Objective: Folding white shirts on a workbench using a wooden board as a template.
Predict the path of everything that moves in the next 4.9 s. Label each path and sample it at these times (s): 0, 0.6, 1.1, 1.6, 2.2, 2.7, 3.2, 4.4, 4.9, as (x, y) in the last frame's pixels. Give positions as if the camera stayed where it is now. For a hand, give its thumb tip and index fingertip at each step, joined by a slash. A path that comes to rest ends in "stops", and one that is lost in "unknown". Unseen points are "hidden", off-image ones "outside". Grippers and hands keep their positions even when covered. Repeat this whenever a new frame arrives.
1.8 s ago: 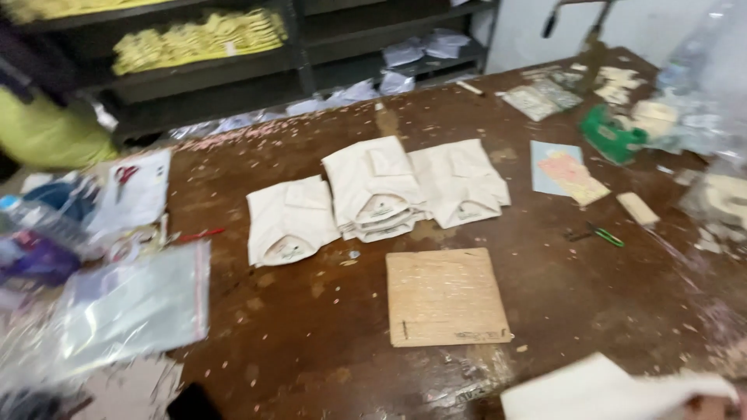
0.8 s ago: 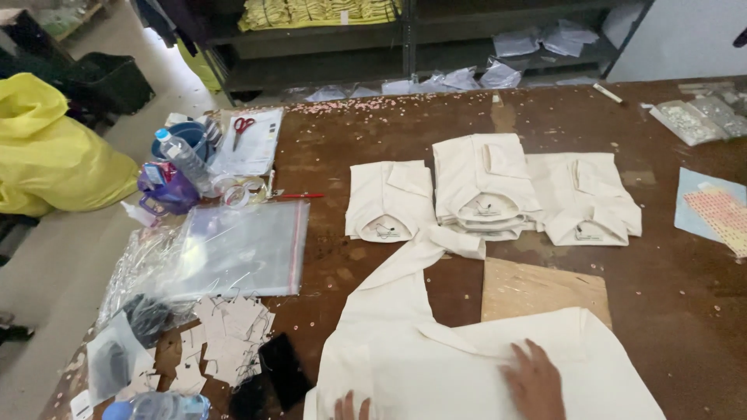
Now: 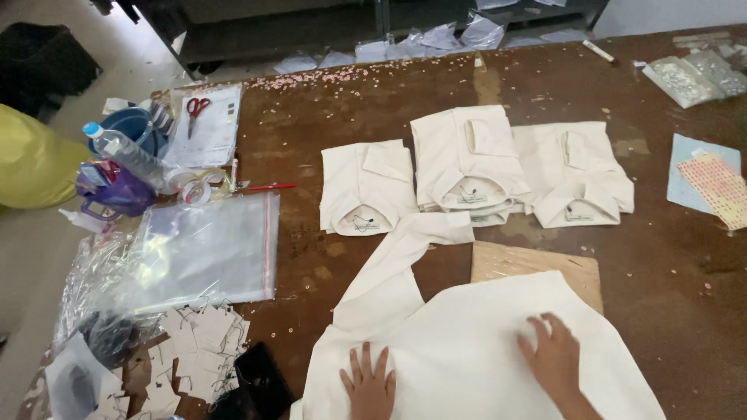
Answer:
white long-sleeved shirt: (467, 356) (463, 312) (468, 289) (468, 377) stops
wooden folding board: (543, 264) (543, 264) (543, 264) (543, 264) (590, 260) (587, 293) (584, 323) (515, 346) (388, 389)
left hand: (393, 372)/(385, 348) (393, 317)/(385, 295) (395, 310)/(386, 285) (471, 345)/(466, 320) (493, 364)/(494, 337) (487, 364)/(482, 330) (375, 401)/(362, 372) (362, 364)/(344, 335) (291, 419)/(297, 404)
right hand: (522, 338)/(531, 320) (496, 298)/(506, 272) (498, 289)/(508, 266) (632, 340)/(644, 347) (591, 327)/(607, 346) unknown

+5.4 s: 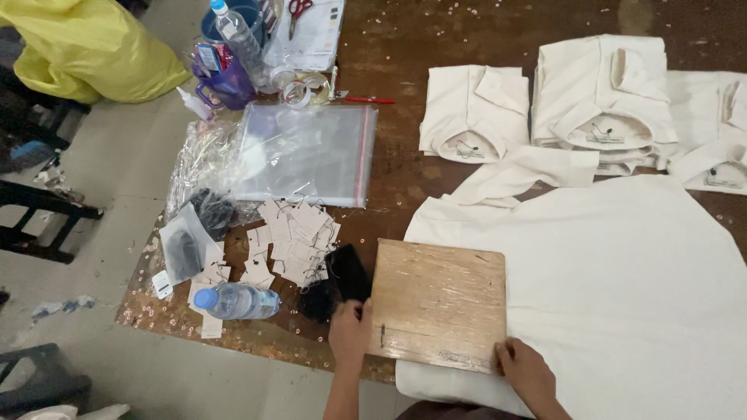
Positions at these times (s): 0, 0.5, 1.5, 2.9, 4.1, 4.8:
white long-sleeved shirt: (578, 297) (578, 297) (578, 297) (645, 386) (628, 301) (653, 287)
wooden folding board: (439, 306) (437, 300) (421, 288) stops
left hand: (369, 302)/(360, 301) (365, 263)/(338, 240) (399, 419)/(398, 404) outside (539, 392)/(542, 368) (542, 303)/(547, 295)
right hand: (500, 343)/(502, 355) (495, 333)/(505, 351) outside outside (700, 404)/(718, 386) (720, 313)/(730, 323)

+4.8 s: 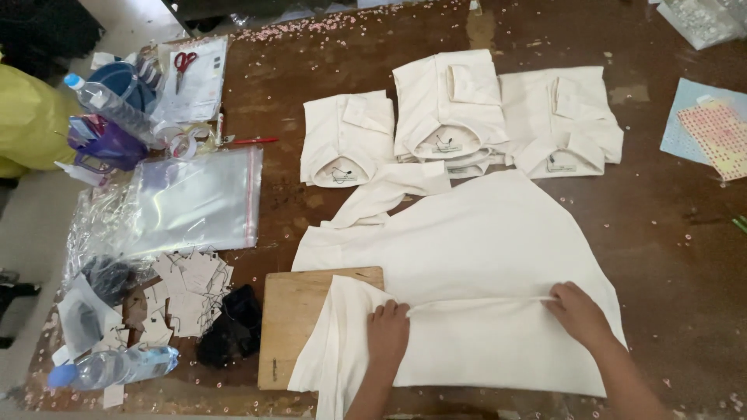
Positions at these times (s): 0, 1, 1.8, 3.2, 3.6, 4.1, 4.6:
white long-sleeved shirt: (467, 292) (459, 295) (435, 310) (442, 260) (443, 259) (447, 310) (447, 324)
left hand: (401, 319)/(405, 310) (393, 353)/(387, 327) (368, 352)/(374, 346) (327, 218)/(318, 219) (333, 229)/(328, 231) (313, 312)/(313, 313) (310, 327)/(304, 345)
right hand: (547, 300)/(556, 308) (568, 351)/(588, 327) (408, 380)/(384, 363) (489, 189)/(480, 179) (489, 196)/(491, 191) (535, 329)/(539, 329) (561, 344)/(556, 327)

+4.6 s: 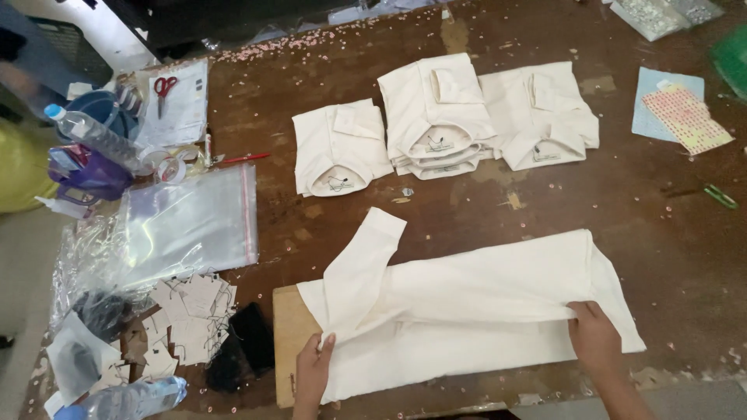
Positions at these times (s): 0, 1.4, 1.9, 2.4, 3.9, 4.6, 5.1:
white long-sleeved shirt: (467, 315) (434, 314) (421, 323) (432, 316) (476, 315) (453, 323) (453, 328)
left hand: (332, 334)/(328, 353) (330, 350)/(335, 336) (321, 341)/(350, 340) (313, 370)/(307, 349) (643, 359)/(626, 325) (540, 371)/(544, 365) (522, 373)/(535, 376)
right hand: (576, 322)/(569, 307) (479, 316)/(478, 322) (372, 238)/(352, 246) (325, 287)/(333, 270) (584, 254)/(587, 243) (550, 295)/(531, 286) (563, 308)/(540, 299)

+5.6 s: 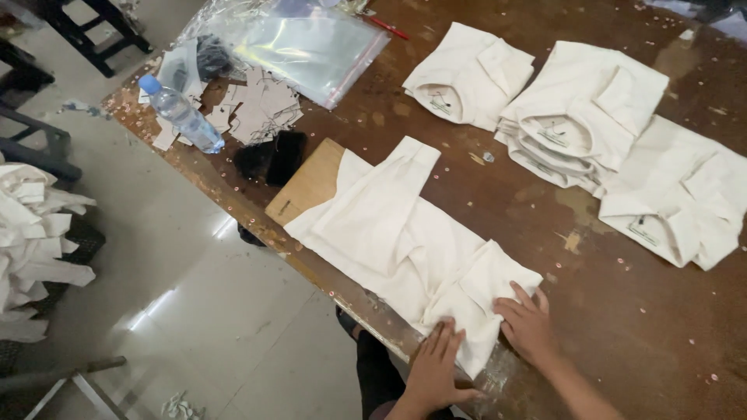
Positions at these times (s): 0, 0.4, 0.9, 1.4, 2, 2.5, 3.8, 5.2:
white long-sleeved shirt: (409, 257) (380, 228) (359, 220) (377, 220) (413, 242) (412, 241) (430, 229) (402, 225)
wooden folding board: (308, 184) (308, 184) (308, 184) (348, 169) (412, 310) (403, 314) (539, 348) (534, 315)
left hand: (476, 386)/(460, 328) (336, 245)/(348, 257) (275, 215)/(278, 224) (293, 198)/(291, 199) (351, 282)/(351, 273) (363, 273)/(354, 265) (384, 253)/(388, 256) (377, 261)/(387, 234)
right hand: (503, 320)/(494, 313) (365, 193)/(369, 197) (330, 154)/(337, 146) (382, 170)/(392, 164) (451, 227)/(472, 220) (435, 280)/(436, 267) (499, 385)/(516, 406) (372, 269)/(385, 230)

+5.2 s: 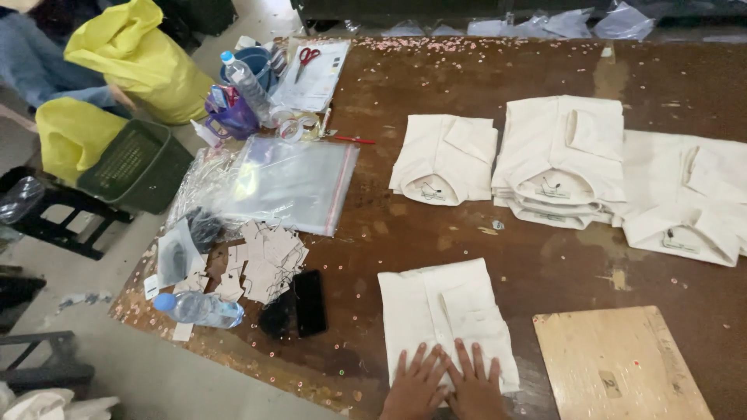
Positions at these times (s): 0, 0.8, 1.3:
white long-sleeved shirt: (446, 323) (410, 294) (410, 294)
left hand: (448, 388)/(448, 356) (381, 334)/(386, 309) (284, 240)/(278, 226)
right hand: (444, 393)/(443, 353) (388, 342)/(396, 313) (374, 330)/(384, 298)

